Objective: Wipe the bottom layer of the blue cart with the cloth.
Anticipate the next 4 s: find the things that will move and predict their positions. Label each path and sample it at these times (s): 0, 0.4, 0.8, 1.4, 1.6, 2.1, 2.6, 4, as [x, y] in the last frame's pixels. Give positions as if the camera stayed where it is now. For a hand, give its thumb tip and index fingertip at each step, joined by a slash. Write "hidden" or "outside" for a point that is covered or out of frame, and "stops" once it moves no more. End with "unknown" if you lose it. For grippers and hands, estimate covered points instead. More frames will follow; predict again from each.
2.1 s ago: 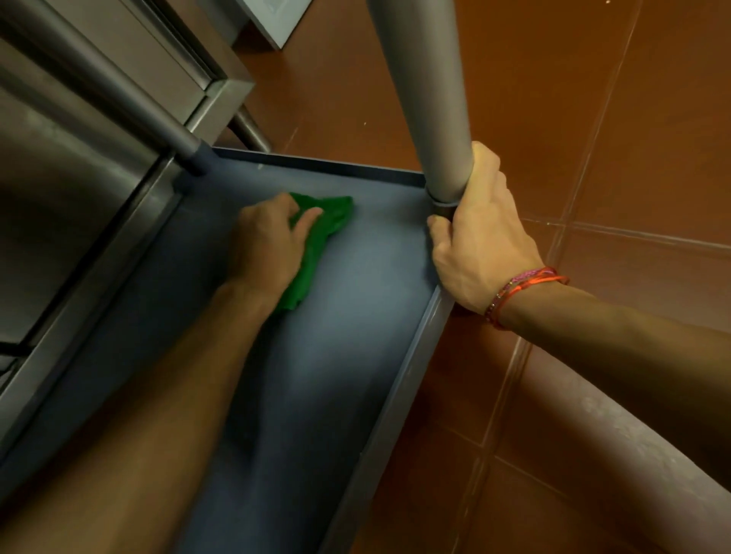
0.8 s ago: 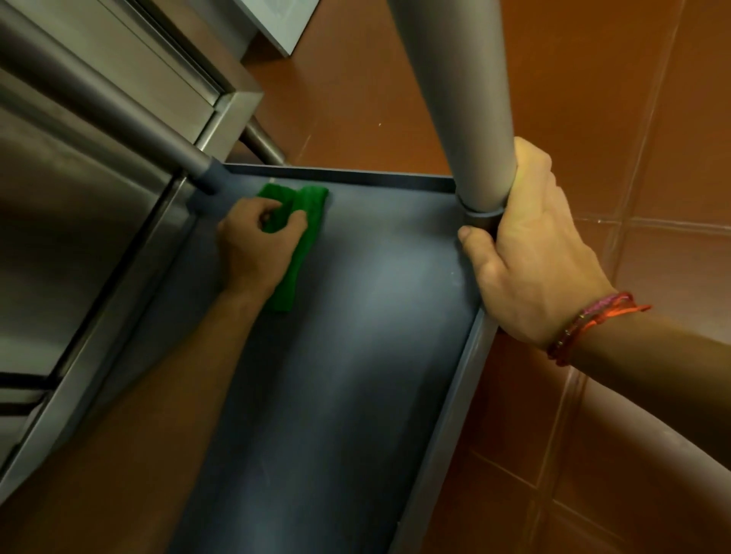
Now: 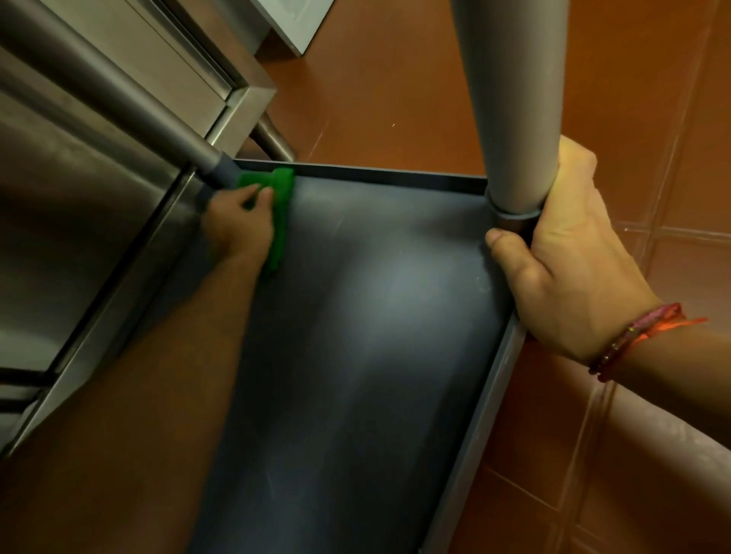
green cloth: [272, 208] [218, 249] [315, 241] [285, 239] [327, 245] hidden hidden hidden
left hand: [266, 189]/[252, 189] [204, 239]/[193, 242] [306, 221]/[294, 215] [277, 223]/[265, 220] [322, 220]/[314, 225] unknown

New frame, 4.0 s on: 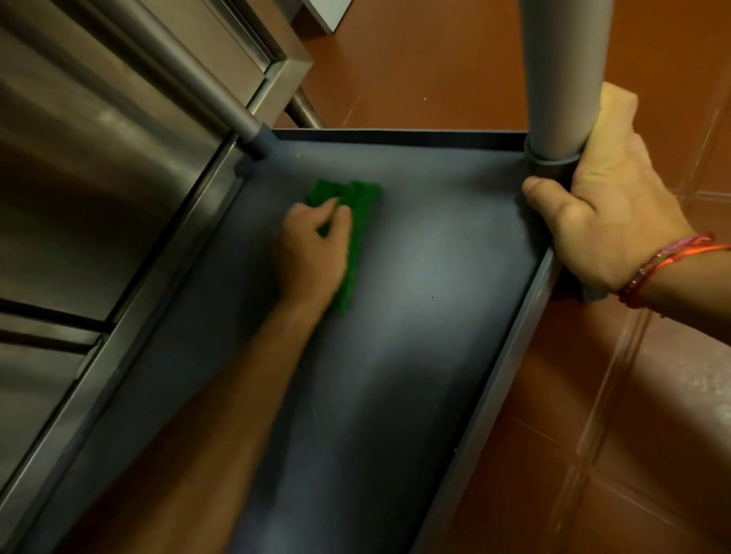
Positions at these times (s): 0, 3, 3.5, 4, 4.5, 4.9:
green cloth: hidden hidden hidden [200, 343] [208, 327] [254, 311]

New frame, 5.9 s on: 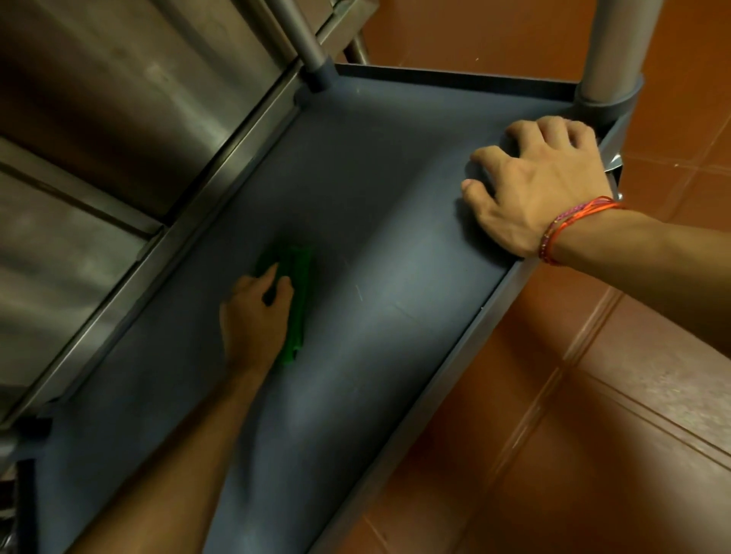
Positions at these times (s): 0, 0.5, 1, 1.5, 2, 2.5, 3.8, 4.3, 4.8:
green cloth: [291, 295] [402, 359] [358, 417] [330, 443] [242, 541] [245, 444] [199, 258] [186, 279] [173, 302]
left hand: [284, 280]/[276, 267] [411, 375]/[414, 336] [347, 439]/[327, 388] outside outside outside/[188, 516] [204, 550]/[170, 508] stops
right hand: [466, 178]/[487, 152] [464, 183]/[488, 159] [305, 401]/[311, 368] [333, 481]/[297, 419] outside/[233, 518] [250, 456]/[242, 431] [205, 258]/[215, 230] unknown

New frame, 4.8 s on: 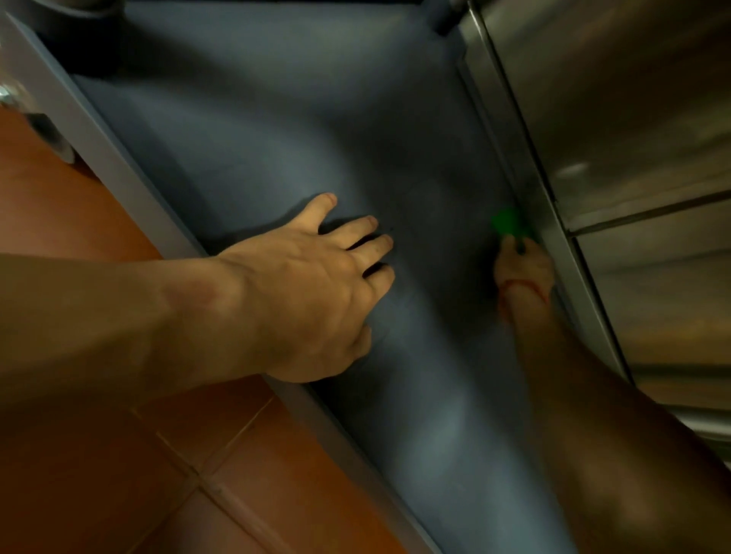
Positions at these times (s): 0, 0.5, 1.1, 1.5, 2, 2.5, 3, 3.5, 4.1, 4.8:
green cloth: [511, 226] [542, 295] [431, 315] [367, 377] [415, 239] [403, 198] [523, 230] [462, 155] [511, 219] [393, 334]
left hand: [379, 319]/[403, 255] [384, 320]/[408, 255] [386, 313]/[403, 247] [385, 302]/[388, 249] [395, 288]/[388, 236] [391, 280]/[385, 219] [390, 281]/[378, 225] [396, 281]/[396, 218] [389, 284]/[394, 226] [401, 282]/[397, 220]
right hand: [510, 238]/[520, 244] [542, 313]/[553, 314] [426, 344]/[434, 325] [375, 411]/[377, 374] [427, 273]/[428, 241] [410, 224]/[413, 199] [519, 247]/[528, 254] [460, 171]/[473, 151] [505, 227]/[517, 220] [391, 365]/[382, 334]

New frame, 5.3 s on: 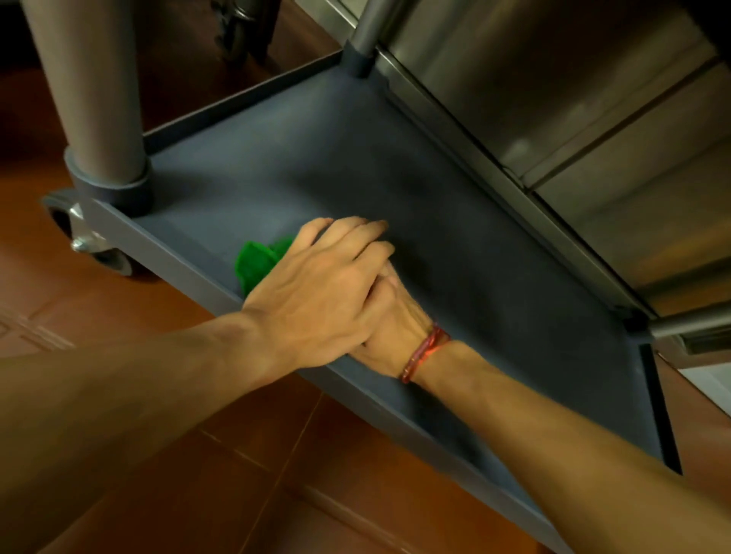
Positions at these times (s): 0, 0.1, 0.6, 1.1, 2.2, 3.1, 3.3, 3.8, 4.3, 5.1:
green cloth: [266, 265] [286, 224] [320, 234] [341, 155] [416, 127] [424, 131] [401, 114] [360, 84] [208, 138] [258, 226]
left hand: [383, 275]/[387, 244] [381, 266]/[384, 233] [265, 216]/[226, 229] [263, 201]/[235, 215] [272, 211]/[249, 229] [271, 209]/[246, 233] [273, 208]/[246, 233] [273, 212]/[247, 233] [267, 212]/[250, 217] [283, 207]/[254, 171]
right hand: [329, 296]/[327, 254] [342, 271]/[345, 233] [317, 251]/[324, 227] [338, 162]/[350, 151] [417, 140]/[430, 134] [421, 146]/[451, 141] [405, 124]/[422, 125] [365, 97]/[372, 96] [231, 164]/[227, 148] unknown

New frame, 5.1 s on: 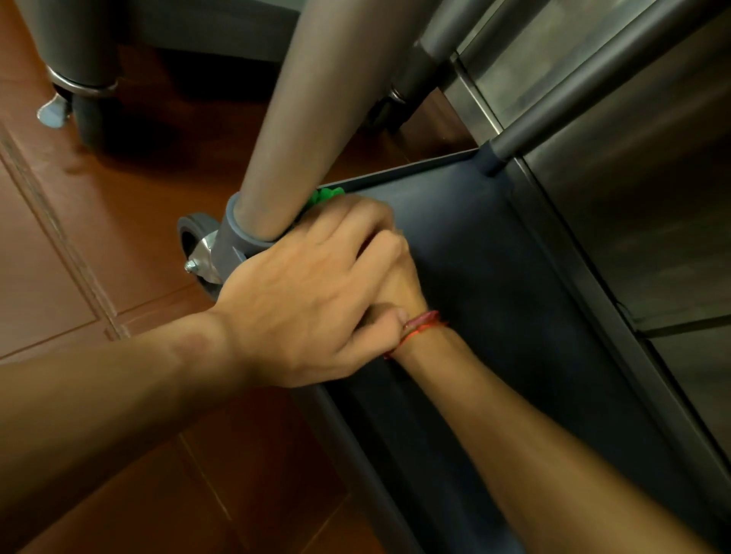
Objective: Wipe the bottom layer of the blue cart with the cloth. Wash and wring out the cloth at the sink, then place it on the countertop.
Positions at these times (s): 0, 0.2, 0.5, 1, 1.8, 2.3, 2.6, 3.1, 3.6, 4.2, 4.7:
green cloth: [360, 304] [364, 331] [372, 374] [372, 370] [468, 197] [392, 296] [406, 353] hidden hidden hidden hidden
left hand: [400, 303]/[380, 253] [409, 301]/[383, 255] [408, 301]/[388, 255] [407, 306]/[388, 254] [398, 302]/[382, 253] [390, 294]/[380, 249] [414, 263]/[391, 257] unknown

